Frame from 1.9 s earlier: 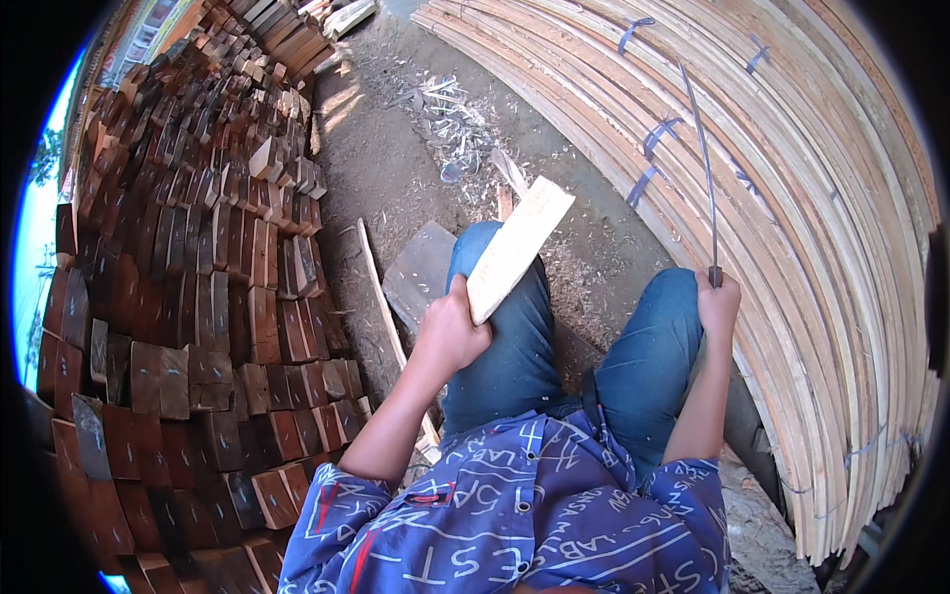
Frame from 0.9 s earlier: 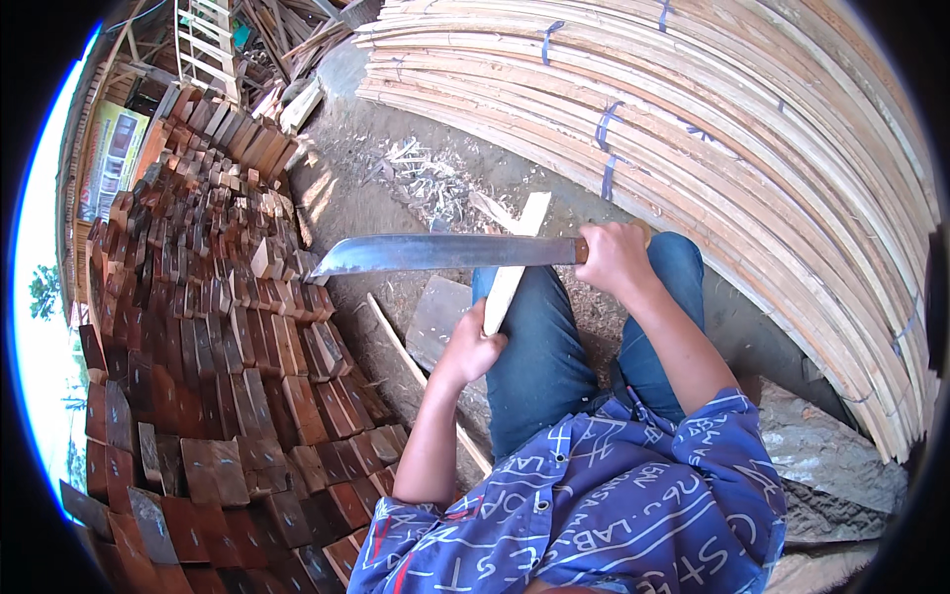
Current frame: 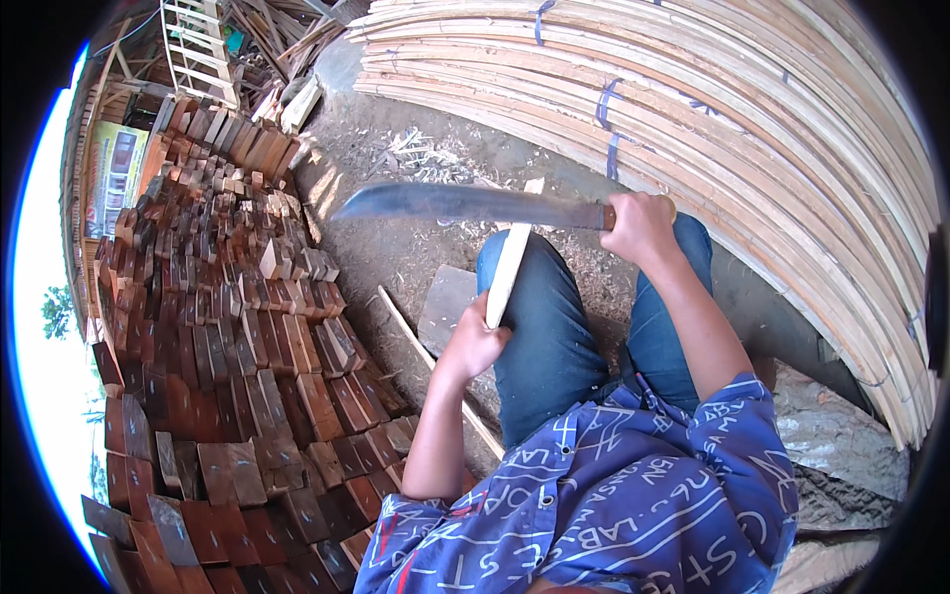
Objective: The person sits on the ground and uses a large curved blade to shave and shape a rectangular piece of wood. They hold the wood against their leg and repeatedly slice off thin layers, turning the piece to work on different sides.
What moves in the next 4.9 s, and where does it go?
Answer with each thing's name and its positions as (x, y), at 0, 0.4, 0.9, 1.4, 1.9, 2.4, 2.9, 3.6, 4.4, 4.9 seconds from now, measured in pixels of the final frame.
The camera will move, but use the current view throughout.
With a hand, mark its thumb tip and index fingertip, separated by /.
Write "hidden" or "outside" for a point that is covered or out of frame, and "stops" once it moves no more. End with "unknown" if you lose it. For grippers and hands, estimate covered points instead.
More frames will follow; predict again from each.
pale rectangular piece of wood: (512, 258) (520, 255) (510, 261) (529, 267) (524, 277) (542, 275) (520, 291) (519, 296) (509, 219) (525, 105)
large curved machete with wooden handle: (497, 205) (680, 120) (470, 237) (657, 123) (473, 258) (511, 241) (464, 254) (475, 274) (646, 178) (649, 157)
left hand: (501, 334)/(502, 300) (506, 339)/(504, 320) (507, 340)/(505, 326) (519, 354)/(517, 334) (519, 349)/(515, 328) (532, 349)/(525, 323) (519, 373)/(513, 344) (517, 380)/(510, 351) (510, 322)/(480, 296) (543, 159)/(549, 183)
right hand: (615, 223)/(622, 214) (696, 227)/(706, 238) (587, 248)/(588, 234) (689, 217)/(696, 220) (596, 260)/(598, 245) (638, 248)/(641, 235) (608, 263)/(608, 247) (622, 262)/(624, 248) (677, 240)/(686, 243) (679, 232)/(690, 239)

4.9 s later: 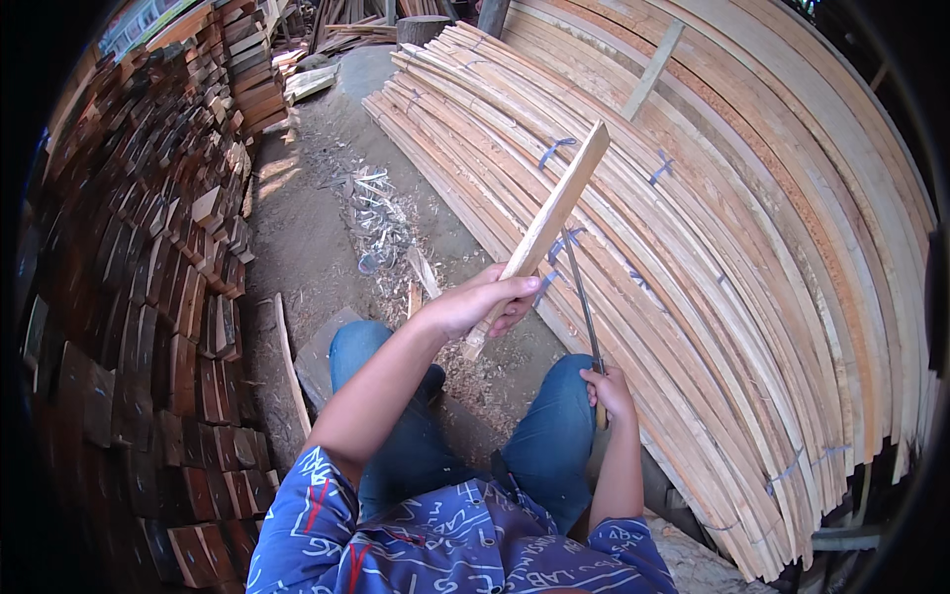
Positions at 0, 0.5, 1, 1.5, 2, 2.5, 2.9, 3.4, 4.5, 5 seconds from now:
pale rectangular piece of wood: (543, 233) (537, 238) (544, 234) (546, 255) (548, 271) (446, 327) (421, 361) (431, 361) (438, 363) (445, 364)
large curved machete with wooden handle: (583, 304) (593, 301) (615, 300) (569, 196) (602, 202) (501, 245) (443, 290) (443, 292) (463, 289) (475, 298)
left hand: (538, 280)/(522, 296) (517, 299)/(506, 292) (505, 278)/(499, 261) (497, 297)/(509, 275) (486, 308)/(511, 287) (391, 367)/(392, 348) (388, 416)/(388, 397) (392, 409)/(396, 390) (398, 407)/(392, 387) (397, 403)/(394, 387)
right hand: (581, 371)/(587, 379) (586, 368)/(593, 370) (593, 366)/(598, 372) (560, 333)/(567, 342) (593, 327)/(588, 323) (506, 368)/(521, 378) (470, 394)/(482, 397) (472, 397)/(481, 400) (489, 391)/(495, 394) (490, 395)/(498, 400)

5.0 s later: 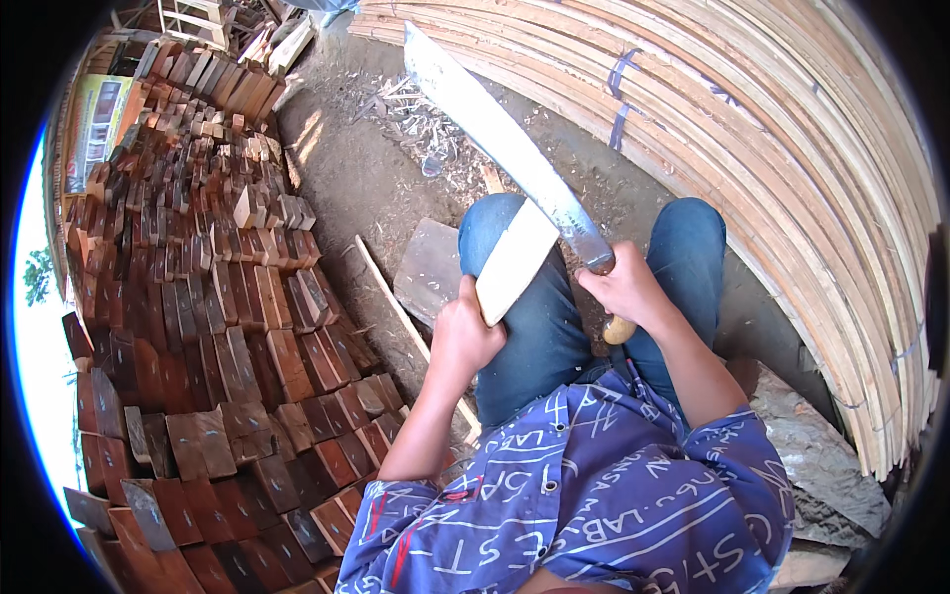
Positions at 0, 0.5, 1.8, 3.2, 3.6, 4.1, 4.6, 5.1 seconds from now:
pale rectangular piece of wood: (522, 252) (524, 253) (517, 248) (505, 245) (481, 259) (491, 260) (499, 263) (492, 271)
large curved machete with wooden handle: (527, 166) (513, 217) (541, 200) (529, 163) (431, 239) (440, 264) (471, 261) (434, 250)
left hand: (481, 314)/(473, 298) (482, 315)/(470, 297) (481, 309)/(469, 293) (474, 315)/(473, 292) (484, 335)/(482, 323) (493, 333)/(490, 325) (506, 335)/(499, 323) (505, 320)/(503, 313)
right hand: (581, 277)/(593, 280) (597, 289)/(609, 288) (604, 303)/(616, 305) (566, 269)/(573, 260) (539, 276)/(544, 253) (541, 242)/(543, 226) (580, 246)/(582, 230) (541, 234)/(543, 221)

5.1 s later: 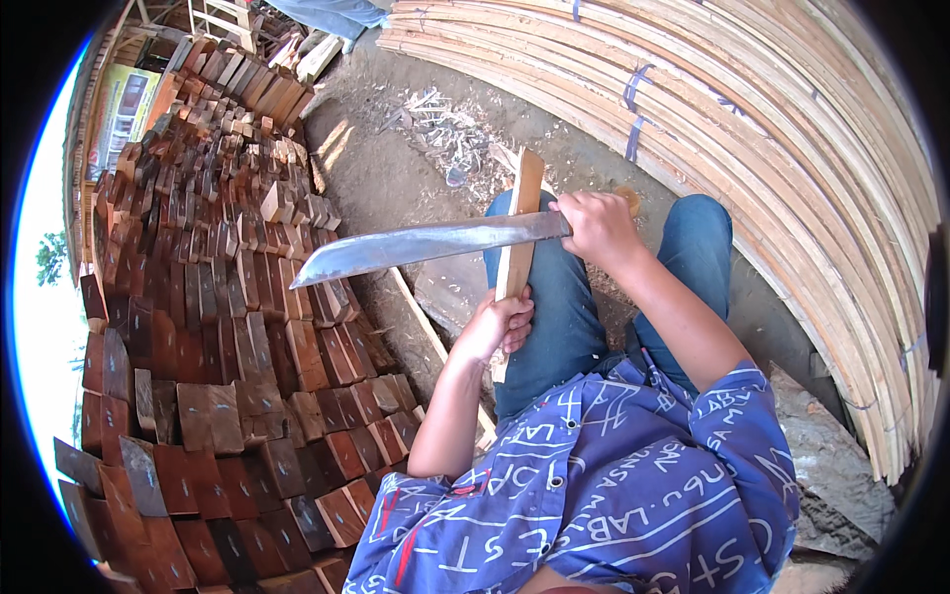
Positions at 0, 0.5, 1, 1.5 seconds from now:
large curved machete with wooden handle: (463, 236) (476, 193) (468, 212) (464, 213)
right hand: (562, 225)/(564, 212) (583, 225)/(585, 213) (578, 228)/(582, 220) (573, 220)/(575, 208)

